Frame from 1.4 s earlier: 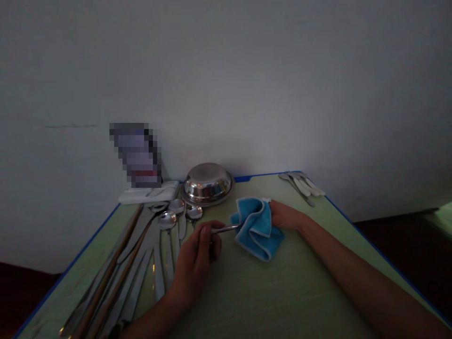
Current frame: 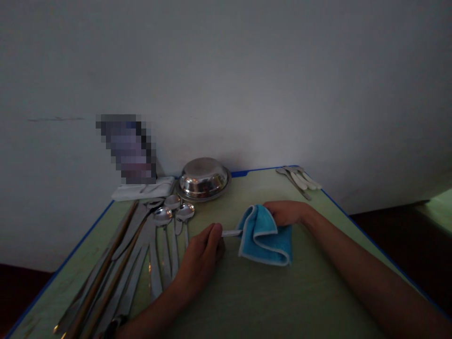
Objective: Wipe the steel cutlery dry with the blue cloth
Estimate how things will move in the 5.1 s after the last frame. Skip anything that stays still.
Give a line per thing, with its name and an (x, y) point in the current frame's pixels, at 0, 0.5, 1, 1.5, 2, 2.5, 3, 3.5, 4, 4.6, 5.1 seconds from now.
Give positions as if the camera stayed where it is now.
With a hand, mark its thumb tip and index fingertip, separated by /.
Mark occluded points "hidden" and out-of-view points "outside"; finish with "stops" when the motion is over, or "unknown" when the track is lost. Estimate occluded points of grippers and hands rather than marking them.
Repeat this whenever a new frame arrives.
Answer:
blue cloth: (264, 236) (257, 197) (253, 194) (251, 198) (250, 199) (254, 200) (259, 197) (249, 200) (253, 195) (256, 189) (255, 190)
steel soup spoon: (239, 233) (243, 223) (243, 223) (241, 229) (243, 231) (244, 225) (245, 225) (243, 228) (245, 224) stops
left hand: (223, 225)/(220, 249) (236, 240)/(231, 255) (240, 244)/(234, 258) (238, 248)/(234, 266) (241, 251)/(235, 269) (240, 248)/(237, 267) (241, 247)/(237, 265) (241, 249)/(236, 268) (241, 247)/(237, 267) (242, 256)/(241, 267) (240, 252)/(240, 272)
right hand: (262, 232)/(261, 236) (259, 196)/(253, 190) (255, 190)/(251, 187) (251, 198)/(248, 191) (251, 198)/(245, 195) (257, 189)/(253, 198) (263, 184)/(253, 186) (252, 198)/(245, 194) unknown

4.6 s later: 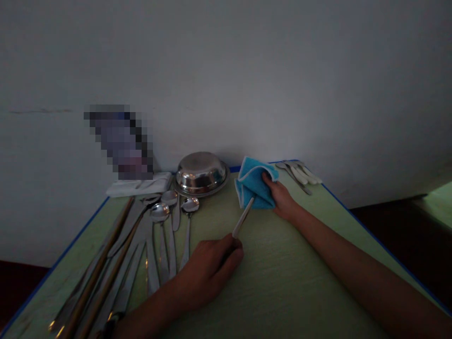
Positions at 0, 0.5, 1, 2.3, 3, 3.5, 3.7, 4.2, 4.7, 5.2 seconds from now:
blue cloth: (256, 184) (254, 185) (254, 187) (232, 204) (246, 202) (257, 269) (258, 269) (268, 260) (287, 250) (260, 259)
steel soup spoon: (244, 215) (245, 218) (244, 219) (239, 208) (243, 231) (252, 237) (255, 239) (264, 245) (271, 240) (268, 235)
left hand: (241, 253)/(240, 264) (239, 248)/(239, 269) (237, 247)/(237, 260) (235, 236)/(234, 251) (241, 249)/(238, 266) (239, 240)/(235, 260) (239, 244)/(236, 262) (237, 243)/(233, 259) (239, 242)/(235, 252) (244, 246)/(237, 255)
right hand: (262, 174)/(255, 175) (260, 175)/(253, 176) (258, 177)/(252, 176) (233, 210)/(234, 198) (249, 197)/(243, 200) (257, 258)/(258, 262) (258, 257)/(260, 262) (268, 250)/(270, 256) (286, 239)/(289, 245) (265, 259)/(264, 249)

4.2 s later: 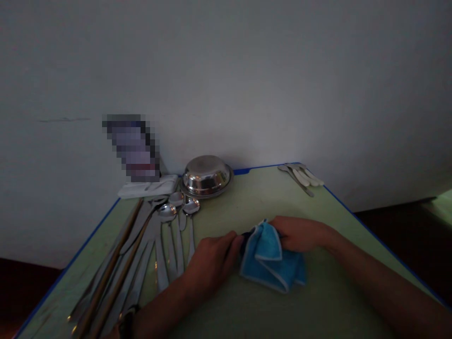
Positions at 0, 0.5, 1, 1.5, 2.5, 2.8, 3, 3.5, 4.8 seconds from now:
blue cloth: (271, 258) (289, 249) (263, 257) (285, 241) (283, 247) (285, 229) (285, 230) (283, 231) (285, 240)
steel soup spoon: (267, 243) (274, 239) (271, 235) (268, 230) (268, 236) (260, 224) (261, 227) (259, 227) (263, 244)
left hand: (241, 241)/(238, 256) (243, 241)/(239, 250) (248, 244)/(242, 253) (244, 237)/(242, 249) (243, 238)/(242, 248) (237, 226)/(238, 239) (244, 237)/(242, 243) (245, 244)/(247, 228) (253, 262)/(260, 249)
right hand: (271, 248)/(273, 254) (288, 238)/(291, 244) (268, 257)/(267, 247) (278, 237)/(281, 240) (279, 235)/(285, 239) (282, 221)/(288, 226) (280, 222)/(287, 226) (279, 224)/(288, 227) (278, 230)/(288, 233)

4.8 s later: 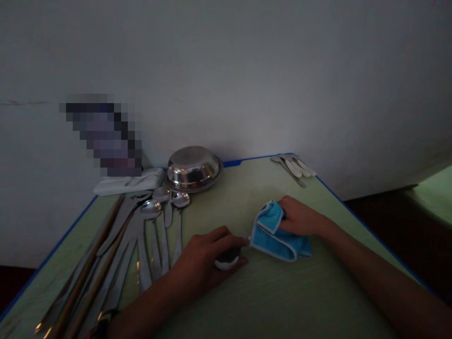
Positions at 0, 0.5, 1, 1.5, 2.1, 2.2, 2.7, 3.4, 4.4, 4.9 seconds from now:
blue cloth: (276, 234) (277, 231) (276, 232) (276, 233) (275, 232) (276, 230) (266, 235) (270, 229) (277, 237) (259, 233)
steel soup spoon: (253, 239) (250, 236) (249, 236) (250, 235) (249, 222) (250, 220) (245, 224) (245, 224) (247, 222) (262, 226)
left hand: (242, 260)/(250, 245) (239, 261)/(240, 243) (237, 255)/(237, 244) (238, 253)/(238, 243) (232, 235)/(224, 213) (232, 235)/(227, 212) (228, 240)/(243, 221) (221, 234)/(236, 233) (207, 215)/(216, 208) (219, 222)/(226, 214)
right hand: (269, 224)/(279, 227) (270, 223)/(275, 227) (269, 223)/(274, 227) (270, 223)/(275, 227) (270, 224)/(274, 227) (272, 221)/(275, 225) (266, 226)/(267, 229) (268, 220)/(267, 223) (267, 224)/(267, 233) (252, 219)/(251, 224)

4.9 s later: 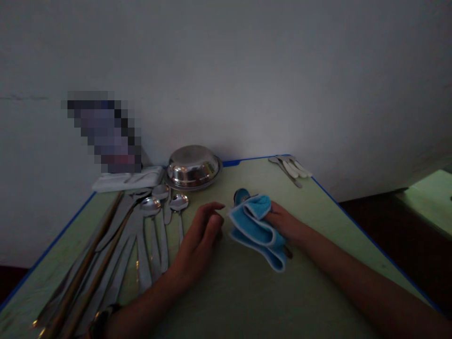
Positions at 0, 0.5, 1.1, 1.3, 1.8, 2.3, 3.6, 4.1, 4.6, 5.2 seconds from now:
blue cloth: (257, 229) (234, 201) (242, 184) (234, 181) (188, 183) (233, 187) (203, 180) (201, 158) (227, 217) (225, 212)
steel soup spoon: (260, 222) (242, 209) (215, 209) (213, 207) (200, 214) (223, 217) (208, 215) (204, 192) (180, 161) (274, 160)
left hand: (219, 218)/(225, 211) (240, 245)/(236, 255) (205, 221)/(208, 243) (208, 222)/(210, 241) (209, 223)/(212, 247) (223, 239)/(223, 255) (216, 225)/(214, 250) (203, 212)/(203, 238) (184, 198)/(184, 230) (222, 224)/(228, 241)
right hand: (250, 216)/(249, 220) (245, 189)/(242, 190) (240, 171)/(232, 168) (230, 168)/(226, 171) (188, 171)/(180, 165) (235, 181)/(230, 178) (208, 171)/(200, 169) (212, 145)/(216, 158) (235, 200)/(223, 183) (264, 165)/(261, 173)

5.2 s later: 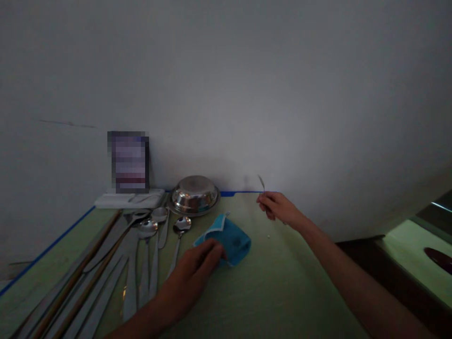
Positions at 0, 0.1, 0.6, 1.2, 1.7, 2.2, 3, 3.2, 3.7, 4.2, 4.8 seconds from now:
blue cloth: (226, 240) (226, 241) (226, 241) (226, 241) (226, 241) (226, 241) (201, 253) (202, 254) (202, 253) (204, 253) (244, 233)
steel soup spoon: (266, 200) (272, 218) (270, 203) (273, 204) (272, 205) (269, 209) (269, 209) (269, 209) (269, 209) (269, 209) hidden
steel soup spoon: (143, 261) (143, 261) (143, 261) (143, 261) (143, 261) (143, 261) (143, 261) (143, 261) (144, 270) (130, 259) (171, 277)
left hand: (223, 250)/(225, 267) (225, 262)/(226, 267) (217, 268)/(228, 265) (217, 270)/(228, 267) (218, 268)/(228, 265) (186, 237)/(183, 241) (143, 235)/(140, 229) (129, 235)/(129, 227) (141, 238)/(147, 228) (148, 206)/(149, 215) (208, 229)/(208, 231)
right hand: (258, 202)/(255, 209) (263, 211)/(265, 216) (264, 207)/(265, 202) (265, 204)/(267, 199) (262, 202)/(264, 198) (235, 211)/(236, 223) (215, 239)/(218, 222) (217, 238)/(217, 220) (216, 238)/(216, 223) (220, 231)/(220, 229) (247, 207)/(249, 202)

